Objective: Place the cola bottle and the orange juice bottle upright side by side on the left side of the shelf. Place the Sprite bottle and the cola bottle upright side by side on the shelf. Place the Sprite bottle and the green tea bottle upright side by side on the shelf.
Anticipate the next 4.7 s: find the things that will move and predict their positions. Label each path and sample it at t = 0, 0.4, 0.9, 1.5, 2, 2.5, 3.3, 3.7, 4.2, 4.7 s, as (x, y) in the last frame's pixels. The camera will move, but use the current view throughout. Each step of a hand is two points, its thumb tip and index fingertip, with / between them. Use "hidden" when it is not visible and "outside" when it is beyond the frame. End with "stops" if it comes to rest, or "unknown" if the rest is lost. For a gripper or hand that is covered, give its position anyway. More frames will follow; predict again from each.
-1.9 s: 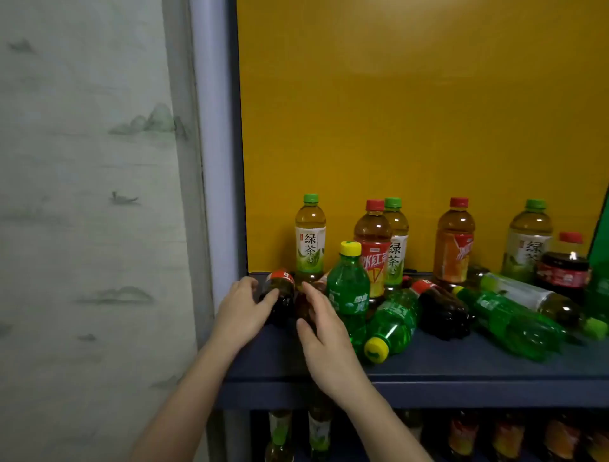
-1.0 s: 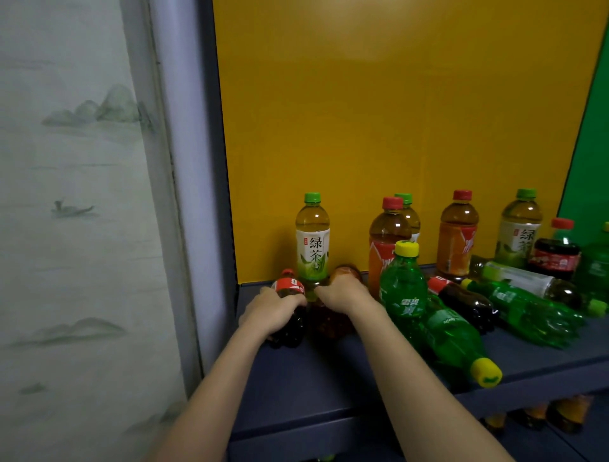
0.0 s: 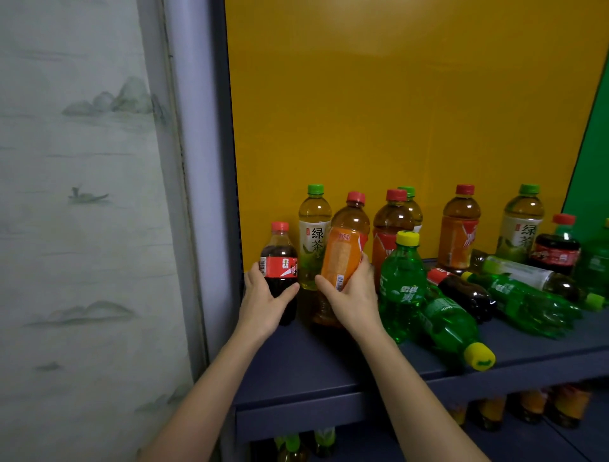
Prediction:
green Sprite bottle: (449, 326) (449, 326) (449, 326) (449, 326) (450, 323) (469, 305) (441, 272) stops
small cola bottle: (462, 292) (462, 292) (462, 292) (462, 292) (451, 292) (456, 281) (476, 277) stops
left hand: (297, 282)/(262, 256) (299, 295)/(265, 259) (288, 292)/(252, 254) (442, 347)/(457, 319) (426, 342)/(472, 302) (489, 329)/(478, 276) (462, 269)/(417, 242) (482, 285)/(473, 261) (562, 290)/(524, 277) (541, 272)/(484, 282)
right hand: (315, 274)/(361, 244) (309, 287)/(346, 251) (328, 310)/(353, 264) (496, 298)/(482, 285) (440, 284)/(447, 280) (452, 281)/(455, 270) (466, 299)/(476, 260) (505, 288)/(500, 257) (577, 263)/(560, 254) (571, 283)/(538, 268)

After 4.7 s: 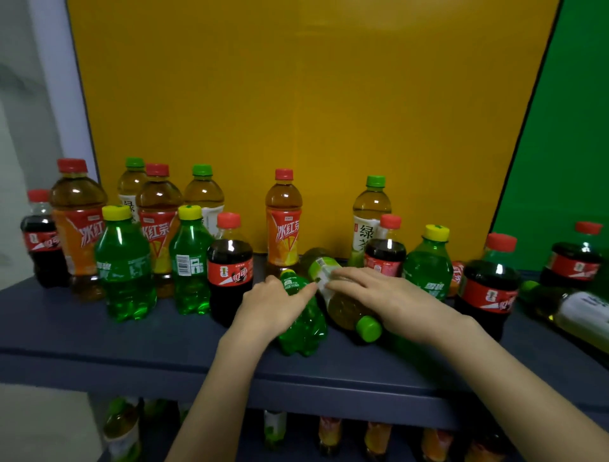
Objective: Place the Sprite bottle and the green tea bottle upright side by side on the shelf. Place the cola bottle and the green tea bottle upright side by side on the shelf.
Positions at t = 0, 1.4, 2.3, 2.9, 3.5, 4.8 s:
green Sprite bottle: (299, 312) (279, 281) stops
green tea bottle: (338, 295) (327, 250) stops
orange-labelled iced tea bottle: (457, 277) (457, 277) (457, 277) (457, 277) (446, 272) (472, 246)
green tea bottle: (579, 312) (579, 312) (579, 312) (579, 312) outside outside
left hand: (318, 279)/(277, 282) (302, 298)/(260, 243) (333, 324)/(334, 324) (557, 354)/(548, 360) (514, 300)/(500, 262) (522, 231)/(465, 213)
right hand: (374, 302)/(324, 274) (309, 221)/(342, 198) (426, 275)/(415, 265) (605, 298)/(594, 294) (579, 324)/(585, 290) outside

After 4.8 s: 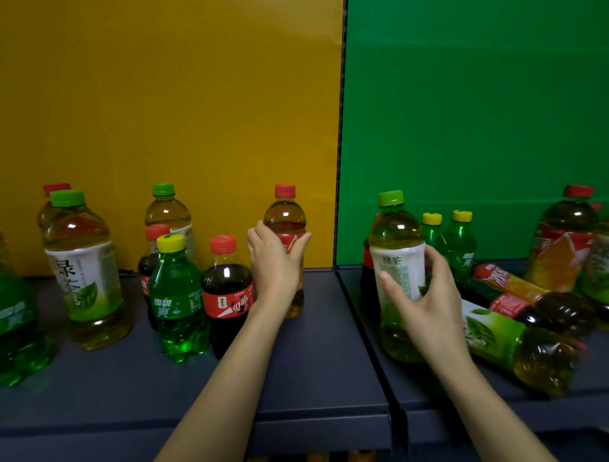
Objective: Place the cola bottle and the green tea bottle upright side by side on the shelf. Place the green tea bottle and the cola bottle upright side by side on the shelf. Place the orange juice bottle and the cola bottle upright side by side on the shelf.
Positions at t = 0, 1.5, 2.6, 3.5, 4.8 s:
orange-labelled iced tea bottle: (285, 248) (299, 259) stops
green tea bottle: (398, 276) (411, 276) stops
green tea bottle: (504, 341) (496, 340) (465, 339) (464, 281) (463, 286)
small cola bottle: (509, 307) (509, 307) (527, 312) (495, 283) (481, 282)
orange-labelled iced tea bottle: (528, 293) (528, 293) (528, 293) (528, 293) (513, 302)
left hand: (308, 229)/(262, 215) (515, 301)/(470, 306) (501, 305)/(441, 305) (517, 307)/(456, 263) (535, 270)/(474, 280)
right hand: (379, 274)/(412, 238) (564, 297)/(541, 287) (553, 337)/(512, 288) (500, 277)/(493, 245) outside

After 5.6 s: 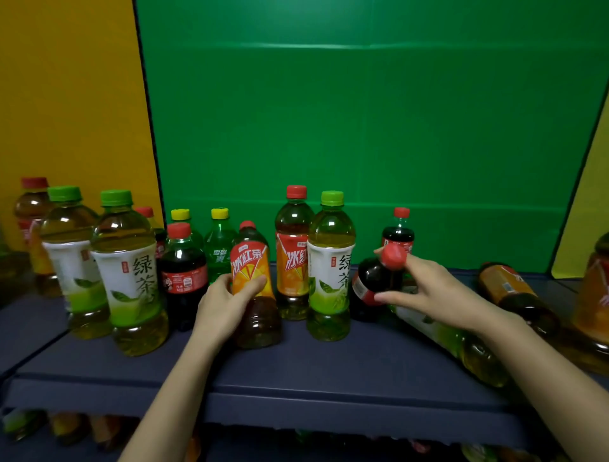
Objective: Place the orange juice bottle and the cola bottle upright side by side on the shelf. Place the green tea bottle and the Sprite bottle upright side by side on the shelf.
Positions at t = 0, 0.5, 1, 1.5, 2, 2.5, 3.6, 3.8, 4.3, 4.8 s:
orange-labelled iced tea bottle: (252, 284) (242, 262) (242, 262) (238, 267) stops
green tea bottle: (445, 333) (445, 333) (445, 333) (445, 333) (446, 326) (433, 329) (442, 286) (433, 284) (421, 280) (427, 277)
green Sprite bottle: (437, 287) (437, 287) (437, 287) (437, 287) (437, 287) (448, 303) (450, 271) (449, 270) (434, 270) (446, 270)
left hand: (268, 274)/(253, 278) (265, 283)/(233, 252) (257, 300)/(235, 261) (363, 340)/(354, 330) (449, 293)/(399, 308) (451, 299)/(426, 317) (472, 301)/(423, 275) (452, 305)/(419, 275) (443, 303)/(407, 276) (447, 314)/(419, 281)
right hand: (374, 295)/(367, 258) (361, 266)/(363, 243) (371, 261)/(372, 238) (485, 280)/(471, 271) (481, 288)/(452, 274) (460, 289)/(422, 286) (450, 270)/(451, 253) (447, 261)/(453, 255) (426, 256)/(429, 245) (499, 279)/(488, 257)

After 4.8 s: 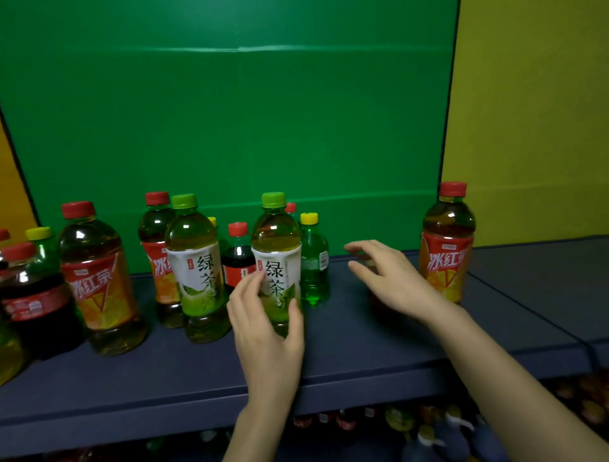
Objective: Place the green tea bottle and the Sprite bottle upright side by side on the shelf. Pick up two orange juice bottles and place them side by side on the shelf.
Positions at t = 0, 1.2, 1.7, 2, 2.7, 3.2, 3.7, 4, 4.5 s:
orange-labelled iced tea bottle: hidden (375, 252) (382, 246) (305, 282) hidden hidden outside outside outside
orange-labelled iced tea bottle: (446, 246) (445, 254) (444, 259) (405, 258) outside outside outside outside outside
left hand: (292, 298)/(265, 271) (391, 250)/(363, 254) (414, 269)/(378, 243) (364, 308)/(297, 273) unknown
right hand: (348, 260)/(343, 241) (449, 293)/(442, 241) (435, 282)/(439, 248) (414, 298)/(395, 250) outside outside outside outside outside

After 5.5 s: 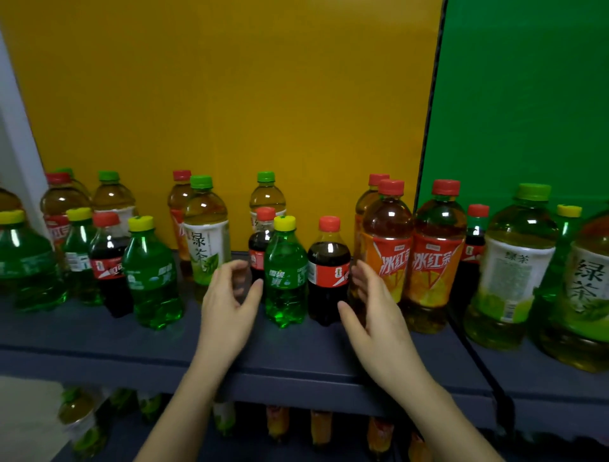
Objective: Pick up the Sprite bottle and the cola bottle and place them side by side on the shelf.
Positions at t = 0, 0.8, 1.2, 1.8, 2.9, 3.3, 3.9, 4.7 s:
small cola bottle: (263, 252) (263, 255) (255, 261) (228, 262) (532, 332) outside outside outside
small cola bottle: (328, 271) (328, 272) (327, 274) (327, 272) outside outside outside outside
left hand: (260, 281)/(252, 264) (285, 280)/(263, 258) (270, 285)/(247, 261) (250, 286)/(215, 257) (591, 413)/(503, 324) outside outside outside
right hand: (337, 298)/(354, 252) (307, 298)/(343, 258) (303, 299)/(346, 264) (301, 294)/(346, 261) outside outside outside outside

